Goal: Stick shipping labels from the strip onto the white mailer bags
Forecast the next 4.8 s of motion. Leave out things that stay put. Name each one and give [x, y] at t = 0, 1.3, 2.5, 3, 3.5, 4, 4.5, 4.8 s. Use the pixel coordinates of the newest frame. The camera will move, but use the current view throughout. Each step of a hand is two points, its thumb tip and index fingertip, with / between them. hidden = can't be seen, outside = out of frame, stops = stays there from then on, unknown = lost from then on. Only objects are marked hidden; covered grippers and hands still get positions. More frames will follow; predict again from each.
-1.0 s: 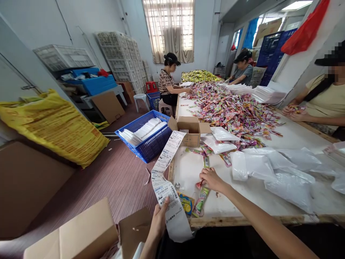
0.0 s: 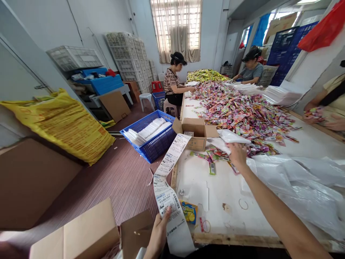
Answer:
strip of shipping labels: [164, 187] [158, 192] [164, 181] [163, 186] [161, 197] [178, 191] [151, 194] [166, 198]
white mailer bag: [222, 145] [193, 193] stops
white mailer bag: [233, 137] [231, 138] [245, 126] [241, 142] [226, 207] [232, 205] stops
shipping label: hidden hidden hidden hidden hidden [178, 207] [202, 193] [187, 205]
left hand: [170, 206]/[174, 206] [157, 206]/[160, 204] [173, 195]/[176, 204] [174, 199]/[177, 207] [167, 211]/[168, 211] [173, 215]/[183, 216] [152, 198]/[158, 194] [162, 216]/[163, 195]
right hand: [230, 151]/[226, 146] [220, 144]/[227, 146] [249, 139]/[250, 133] [247, 150]/[244, 145] [217, 188]/[212, 195] [185, 217]/[179, 216] [195, 182]/[199, 181] [179, 216]/[183, 187]

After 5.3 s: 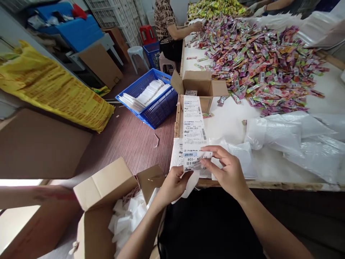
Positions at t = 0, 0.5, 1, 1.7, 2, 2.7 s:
strip of shipping labels: [193, 144] [160, 135] [169, 147] [161, 153] [170, 152] [160, 157]
white mailer bag: [272, 135] [272, 135] [272, 135] [245, 130] [211, 158] [213, 163]
shipping label: [195, 160] [244, 191] [224, 160] [229, 165] stops
left hand: [196, 175]/[200, 168] [165, 147]/[169, 147] [168, 159]/[171, 151] [158, 157]/[154, 142] [167, 173]/[168, 163] [160, 154]/[168, 149]
right hand: [204, 162]/[204, 151] [281, 180]/[271, 183] [215, 168]/[218, 148] [250, 149]/[257, 140] [205, 180]/[209, 152] [242, 199]/[230, 190]

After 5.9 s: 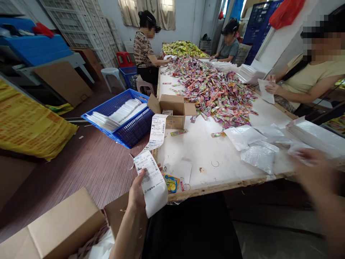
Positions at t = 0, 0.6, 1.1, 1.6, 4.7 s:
strip of shipping labels: [149, 169] [143, 175] [172, 169] [138, 174] [159, 169]
white mailer bag: [305, 153] [192, 168] [191, 175] stops
white mailer bag: [260, 156] [260, 156] [260, 156] [260, 156] [193, 173]
shipping label: hidden hidden [171, 186] [231, 183] [212, 169]
left hand: [147, 170]/[155, 165] [141, 184]/[142, 181] [163, 192]/[172, 188] [139, 179]/[144, 172] [158, 185]/[157, 173]
right hand: [245, 146]/[247, 150] [193, 177]/[194, 173] [183, 198]/[168, 196] [211, 156]/[212, 158] [198, 193]/[197, 192]

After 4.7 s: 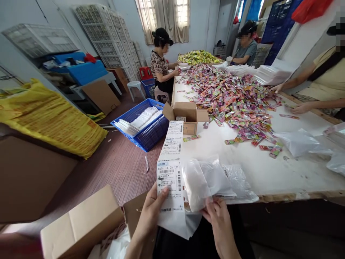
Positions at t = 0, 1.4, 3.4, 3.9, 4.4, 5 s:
strip of shipping labels: [170, 173] [155, 174] [167, 170] [167, 169] [169, 170] [174, 170]
white mailer bag: [205, 180] [193, 179] hidden hidden hidden hidden
white mailer bag: [298, 142] [298, 142] [302, 133] [194, 178] stops
white mailer bag: hidden hidden outside outside [319, 155] [234, 162]
shipping label: [170, 187] [199, 178] hidden hidden hidden hidden
left hand: [170, 189]/[169, 177] [153, 178]/[159, 173] [170, 177]/[173, 176] [171, 178]/[173, 178] [173, 179]/[175, 180] [172, 179]/[177, 177]
right hand: [210, 202]/[209, 201] [197, 162]/[197, 158] [289, 149]/[293, 152] outside [309, 166]/[307, 165] [252, 169]/[255, 172]

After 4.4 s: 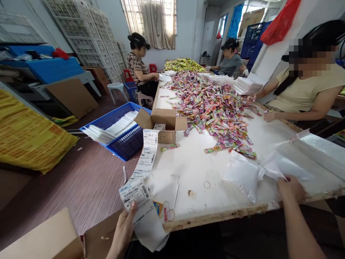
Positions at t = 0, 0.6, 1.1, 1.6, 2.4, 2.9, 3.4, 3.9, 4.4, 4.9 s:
strip of shipping labels: [137, 191] [141, 191] [143, 188] [105, 200] [120, 200] [128, 200] [131, 206] [140, 206] [140, 205] [124, 201]
white mailer bag: [286, 167] [205, 181] [191, 196] [191, 196] [191, 196] [191, 196] [215, 186] [193, 207] [177, 225] [177, 225]
shipping label: hidden [102, 222] [76, 235] [8, 256] hidden [120, 225] [127, 231] stops
shipping label: hidden hidden hidden hidden hidden [127, 216] [129, 221] [139, 226] [139, 234] [217, 226]
left hand: [140, 202]/[144, 202] [136, 204]/[146, 198] [142, 201]/[153, 197] [99, 210]/[110, 195] unknown
right hand: [278, 177]/[277, 175] [225, 185]/[228, 188] [193, 208]/[191, 187] [164, 220]/[161, 235] [179, 203]/[181, 206] [162, 209]/[164, 182] [219, 195]/[214, 171] [188, 228]/[192, 193] [149, 251]/[141, 257] [229, 206]/[226, 206]

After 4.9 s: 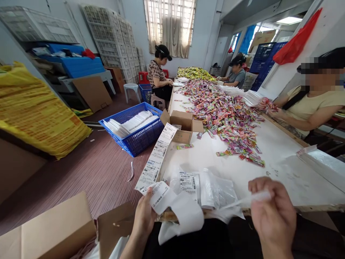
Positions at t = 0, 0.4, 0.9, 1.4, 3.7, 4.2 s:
strip of shipping labels: [153, 183] [156, 187] [164, 183] [162, 171] [162, 177] [163, 177]
white mailer bag: [187, 187] [187, 187] [187, 187] [177, 188] hidden hidden
white mailer bag: [218, 191] [218, 191] [219, 194] [198, 195] hidden hidden
shipping label: [245, 201] [212, 191] [218, 192] [200, 191] hidden hidden
left hand: [154, 188]/[160, 185] [160, 191]/[164, 193] [172, 199]/[175, 192] [174, 200]/[178, 195] [167, 199]/[172, 197] [167, 199]/[172, 195]
right hand: [256, 186]/[252, 188] [207, 192]/[208, 177] [227, 189]/[233, 186] [208, 188]/[206, 186] [214, 214]/[213, 212] [223, 206]/[223, 204]

